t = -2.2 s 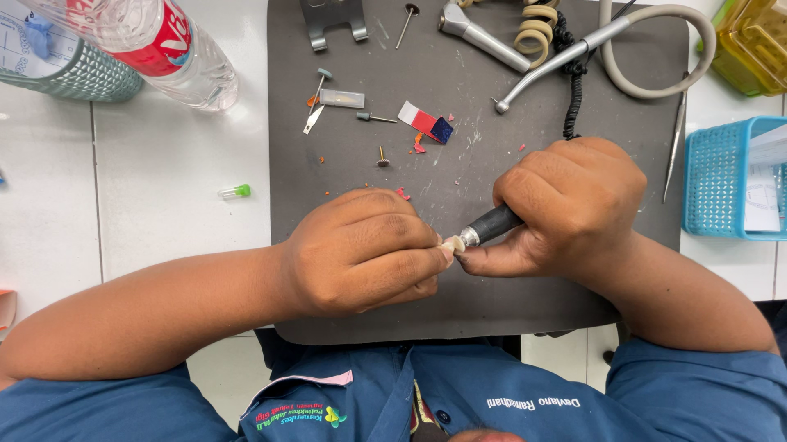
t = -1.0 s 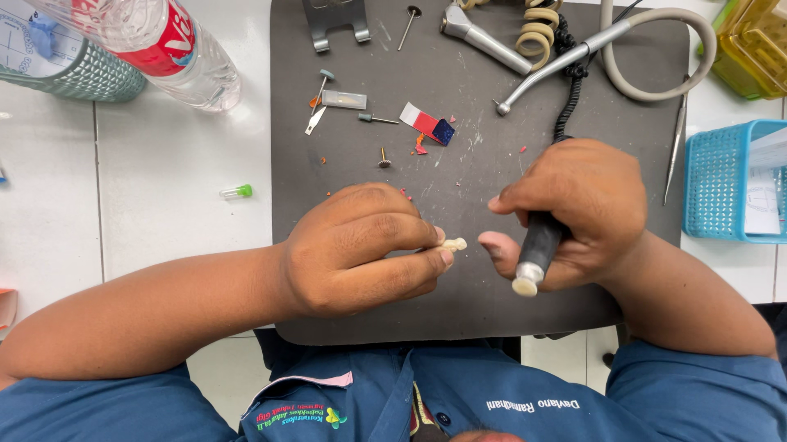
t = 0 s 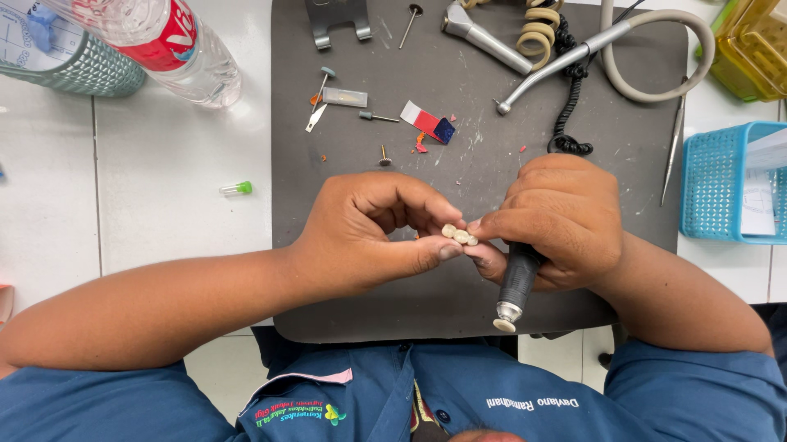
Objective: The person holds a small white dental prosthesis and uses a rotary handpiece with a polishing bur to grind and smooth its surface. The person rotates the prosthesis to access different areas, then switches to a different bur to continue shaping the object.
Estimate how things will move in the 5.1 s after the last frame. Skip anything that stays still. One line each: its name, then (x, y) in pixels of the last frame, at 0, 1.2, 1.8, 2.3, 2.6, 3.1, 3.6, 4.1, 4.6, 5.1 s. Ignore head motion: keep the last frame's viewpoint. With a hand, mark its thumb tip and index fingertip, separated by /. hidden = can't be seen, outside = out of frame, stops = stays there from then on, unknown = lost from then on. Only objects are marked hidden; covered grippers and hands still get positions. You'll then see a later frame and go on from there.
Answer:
small white dental prosthesis: (460, 236) (456, 219) stops
black rotary handpiece with polishing disc: (520, 273) (500, 263) (520, 213) (506, 205) stops
left hand: (447, 249)/(452, 219) (440, 226)/(457, 203) stops
right hand: (464, 249)/(479, 225) (448, 238)/(480, 221) (461, 234)/(520, 189) (450, 239)/(519, 193) (448, 240)/(520, 194) (446, 239)/(520, 198) (445, 235)/(518, 197) stops

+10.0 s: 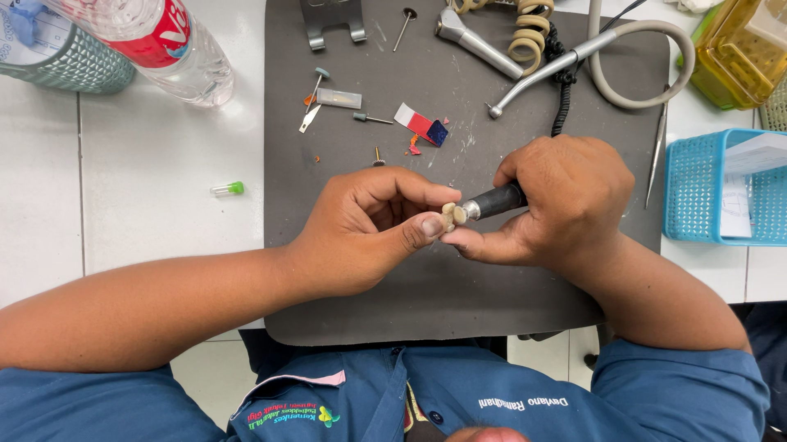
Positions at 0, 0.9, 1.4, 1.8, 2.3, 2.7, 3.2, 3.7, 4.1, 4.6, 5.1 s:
small white dental prosthesis: (448, 216) (448, 216) (441, 212) (436, 206) (446, 218) (448, 217) (454, 228) (449, 229) (440, 229) (437, 237) (437, 237)
black rotary handpiece with polishing disc: (499, 200) (498, 198) (498, 195) (505, 203) (503, 245) (497, 260) (503, 264) (497, 261) (504, 215) (488, 217) (487, 219)
left hand: (434, 223)/(451, 201) (434, 224)/(451, 203) (426, 217)/(445, 196) (421, 208)/(440, 187) (434, 229)/(444, 210) (435, 223)/(442, 208) (445, 245)/(451, 219) (439, 242)/(444, 221) (433, 233)/(432, 219) stops
right hand: (440, 230)/(516, 186) (439, 227)/(515, 183) (442, 222)/(515, 183) (447, 224)/(511, 190) (450, 232)/(486, 199) (449, 230)/(469, 211) (465, 226)/(477, 215) (459, 228)/(472, 215) (448, 242)/(511, 195) (438, 246)/(503, 203) (436, 250)/(505, 204)

